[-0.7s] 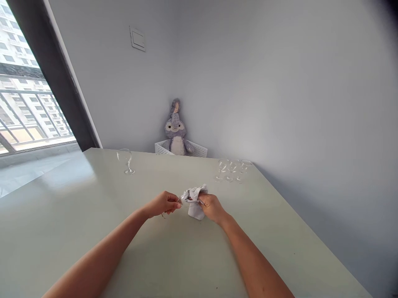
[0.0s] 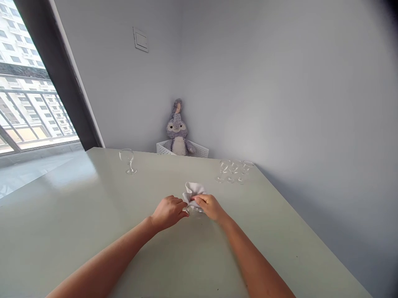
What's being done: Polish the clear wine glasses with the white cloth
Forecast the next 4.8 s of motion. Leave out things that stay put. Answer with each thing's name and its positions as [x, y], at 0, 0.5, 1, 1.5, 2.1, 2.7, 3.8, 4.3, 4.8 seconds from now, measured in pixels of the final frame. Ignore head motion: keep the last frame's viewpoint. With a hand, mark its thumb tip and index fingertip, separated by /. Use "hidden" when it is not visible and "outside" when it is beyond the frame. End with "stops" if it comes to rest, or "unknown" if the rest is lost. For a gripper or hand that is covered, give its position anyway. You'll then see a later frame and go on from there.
white cloth: [194, 195] [194, 197] [193, 203] [188, 208] [190, 205] [177, 231] [188, 237] [189, 235] [184, 236]
clear wine glass: [192, 207] [192, 195] [195, 188] [177, 191] [173, 188] [168, 187] [237, 175] [226, 176] [224, 177]
left hand: [188, 213]/[185, 210] [184, 198]/[186, 186] [193, 208]/[192, 188] [183, 193]/[181, 187] [177, 187]/[178, 190] [176, 189]/[166, 178] [192, 215]/[197, 204] [182, 199]/[185, 192] [135, 169]/[119, 166]
right hand: [195, 198]/[190, 198] [204, 189]/[197, 188] [192, 197]/[188, 194] [195, 193]/[191, 199] [190, 201]/[185, 200] [183, 204]/[177, 216] [233, 186]/[231, 188] [226, 186]/[229, 185] [185, 222]/[196, 225]

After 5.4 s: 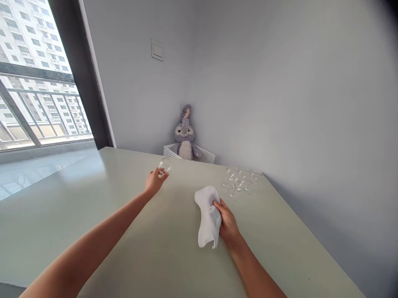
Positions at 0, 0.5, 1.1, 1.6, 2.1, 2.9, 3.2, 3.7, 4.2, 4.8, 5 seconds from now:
white cloth: [208, 215] [200, 226] [203, 229] [205, 230] [206, 235] [218, 192] [193, 208] [202, 205] [197, 223] [198, 211] [193, 221]
clear wine glass: [164, 169] [191, 200] [198, 207] [200, 208] [201, 214] [192, 201] [194, 209] [202, 200] [199, 200] [183, 194] [189, 198]
left hand: [168, 174]/[164, 171] [189, 203]/[191, 195] [190, 206]/[196, 200] [195, 214]/[195, 208] [193, 215]/[188, 223] [188, 205]/[182, 211] [188, 216]/[184, 219] [192, 209]/[196, 195] [194, 202]/[199, 196] [186, 192]/[188, 197] [189, 196]/[194, 206]
right hand: [215, 201]/[211, 196] [206, 210]/[201, 199] [203, 209]/[199, 206] [204, 217]/[202, 215] [203, 225]/[201, 221] [219, 205]/[212, 194] [196, 217]/[189, 205] [213, 201]/[204, 201] [200, 210]/[193, 215] [199, 221]/[196, 219] [195, 224]/[191, 221]

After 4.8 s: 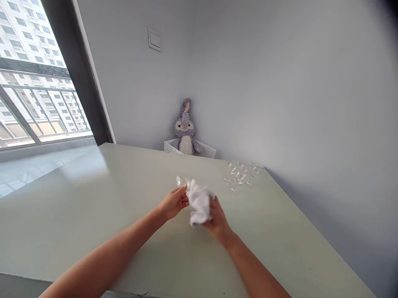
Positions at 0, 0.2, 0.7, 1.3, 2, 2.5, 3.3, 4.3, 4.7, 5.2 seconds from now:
white cloth: [199, 204] [194, 214] [199, 213] [201, 237] [201, 237] [201, 237] [200, 237] [198, 216] [191, 179] [119, 163]
clear wine glass: [184, 187] [191, 191] [189, 187] [180, 184] [263, 183] [252, 178] [246, 180] stops
left hand: [187, 186]/[189, 191] [191, 189]/[195, 199] [193, 191]/[185, 180] [189, 191]/[180, 178] [199, 210]/[197, 190] [197, 209]/[197, 192] [194, 216]/[195, 206] [215, 241]/[213, 216] [202, 192]/[200, 180] [135, 166]/[130, 161]
right hand: [200, 214]/[198, 211] [197, 216]/[192, 214] [203, 200]/[194, 200] [210, 199]/[209, 200] [249, 188]/[245, 190] [247, 188]/[246, 190] [218, 219]/[223, 226] [233, 212]/[228, 206] [229, 215]/[224, 214] [228, 215]/[226, 217]

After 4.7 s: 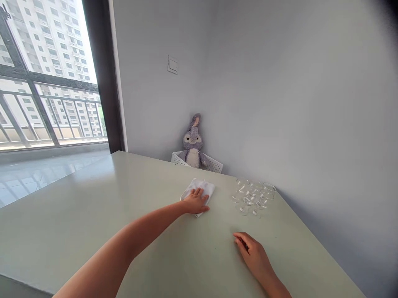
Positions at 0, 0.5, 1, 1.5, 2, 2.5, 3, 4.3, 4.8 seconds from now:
white cloth: [198, 195] [130, 172] [40, 201] [120, 219] [203, 253] [206, 204] [215, 188] [301, 239] [287, 278]
left hand: [209, 209]/[208, 196] [145, 176]/[140, 171] [73, 191]/[60, 189] [141, 226]/[138, 209] [204, 255]/[210, 236] [178, 217]/[180, 209] [178, 214]/[178, 209] [178, 214]/[178, 210] [181, 216]/[182, 212]
right hand: [238, 239]/[233, 237] [238, 240]/[235, 241] [237, 241]/[233, 242] [231, 242]/[226, 244] [214, 249]/[204, 240] [200, 202]/[203, 199] [208, 186]/[213, 182] [293, 233]/[295, 227] [282, 272]/[275, 263]

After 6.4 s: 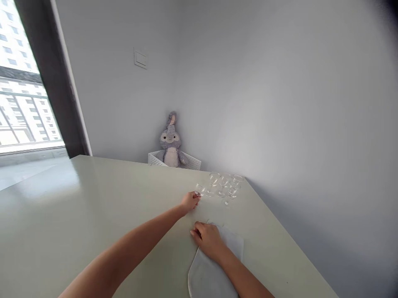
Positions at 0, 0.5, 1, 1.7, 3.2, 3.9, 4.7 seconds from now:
clear wine glass: [200, 191] [130, 178] [126, 176] [118, 174] stops
clear wine glass: [227, 192] [227, 192] [227, 192] [227, 192] [225, 190] [147, 207] [101, 192]
clear wine glass: [212, 184] [212, 184] [212, 184] [184, 194] [110, 183] stops
left hand: [201, 199]/[201, 197] [136, 182]/[135, 180] unknown
right hand: [195, 230]/[196, 236] [195, 231]/[198, 238] [202, 218]/[202, 222] [180, 197]/[182, 196] [220, 200]/[222, 197] [163, 226]/[158, 216] unknown

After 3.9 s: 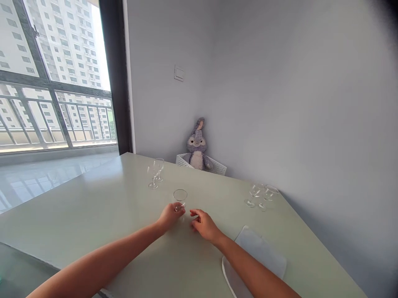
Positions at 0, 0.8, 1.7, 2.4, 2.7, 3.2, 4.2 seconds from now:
clear wine glass: [180, 201] [145, 182] stops
clear wine glass: [253, 195] hidden [195, 205] [151, 202] [138, 195] [137, 193] [136, 193]
clear wine glass: [267, 197] [267, 197] [267, 197] [269, 196] [262, 195] [236, 201] [170, 230]
left hand: [185, 211]/[183, 211] [150, 190]/[149, 188] [185, 216]/[186, 201] [158, 209]/[157, 209] [146, 202]/[144, 203] [142, 201]/[142, 196] [164, 242]/[170, 225]

